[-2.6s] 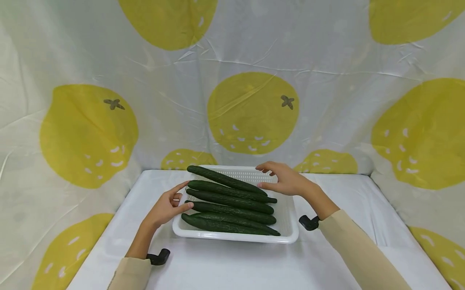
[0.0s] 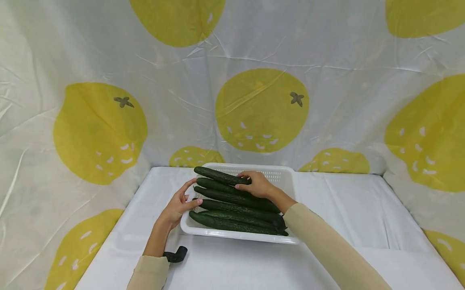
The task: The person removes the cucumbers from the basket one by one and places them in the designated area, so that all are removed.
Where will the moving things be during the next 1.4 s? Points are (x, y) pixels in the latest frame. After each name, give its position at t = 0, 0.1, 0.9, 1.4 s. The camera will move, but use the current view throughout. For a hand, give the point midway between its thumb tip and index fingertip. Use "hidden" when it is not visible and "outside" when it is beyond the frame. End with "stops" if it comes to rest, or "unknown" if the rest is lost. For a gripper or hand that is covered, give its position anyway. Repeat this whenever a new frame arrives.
dark green cucumber: (235, 180) (235, 180) (241, 178) (246, 174)
right hand: (231, 182) (231, 182) (239, 179) (249, 175)

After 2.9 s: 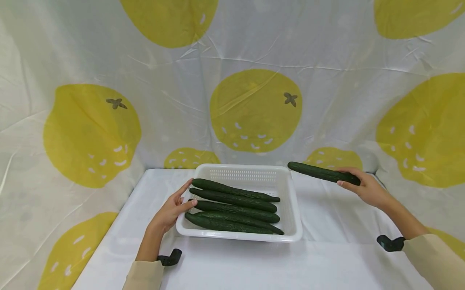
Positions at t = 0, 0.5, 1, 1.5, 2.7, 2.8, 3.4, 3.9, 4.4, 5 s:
dark green cucumber: (332, 176) (336, 183) (336, 187) stops
right hand: (334, 177) (337, 184) (333, 188) (331, 191) (303, 169) (297, 167) (259, 163) (243, 170) (237, 180) (235, 193)

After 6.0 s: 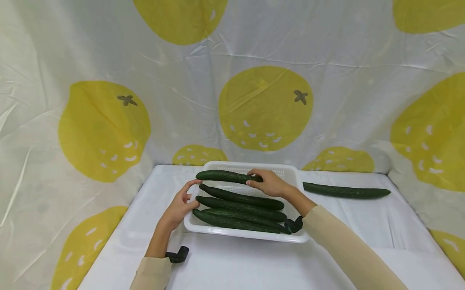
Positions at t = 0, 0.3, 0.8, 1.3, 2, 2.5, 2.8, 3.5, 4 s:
dark green cucumber: (243, 179) (243, 176) (254, 171) (290, 170) (342, 180) (358, 192) (356, 195) (356, 200) (356, 199)
right hand: (242, 179) (242, 177) (258, 172) (293, 171) (344, 182) (360, 193) (356, 196) (352, 200) (352, 198)

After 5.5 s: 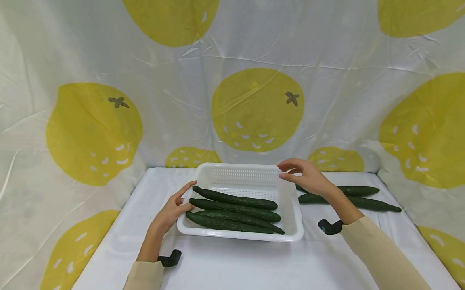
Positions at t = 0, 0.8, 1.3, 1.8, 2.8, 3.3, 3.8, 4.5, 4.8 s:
dark green cucumber: (235, 200) (235, 200) (235, 200) (234, 199) (233, 192) (233, 182) (243, 175) (277, 178) (295, 179)
right hand: (275, 173) (238, 176) (231, 187) (229, 199) (229, 193) (233, 183) (245, 177) (280, 180) (297, 182)

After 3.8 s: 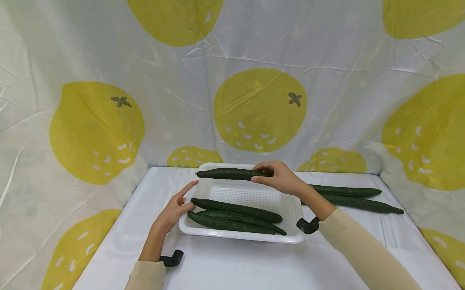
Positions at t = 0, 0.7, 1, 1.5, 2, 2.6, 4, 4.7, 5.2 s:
dark green cucumber: (245, 175) (279, 178) (298, 180) (326, 185) (353, 191) (350, 209) stops
right hand: (248, 177) (283, 180) (300, 182) (326, 186) (349, 194) (343, 209) (331, 196) (308, 181) (280, 174)

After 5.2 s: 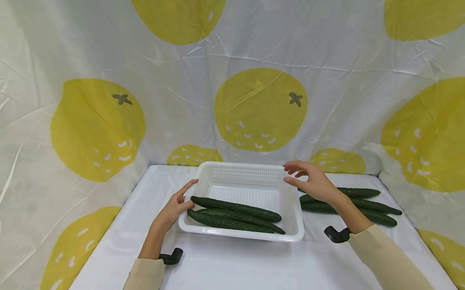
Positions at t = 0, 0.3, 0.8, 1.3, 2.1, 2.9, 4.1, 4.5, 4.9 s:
dark green cucumber: (236, 208) (236, 208) (236, 208) (236, 208) (236, 208) (236, 205) (243, 183) (260, 186) (283, 187)
right hand: (280, 174) (265, 172) (243, 176) (233, 188) (233, 204) (236, 209) (249, 184) (265, 186) (288, 188)

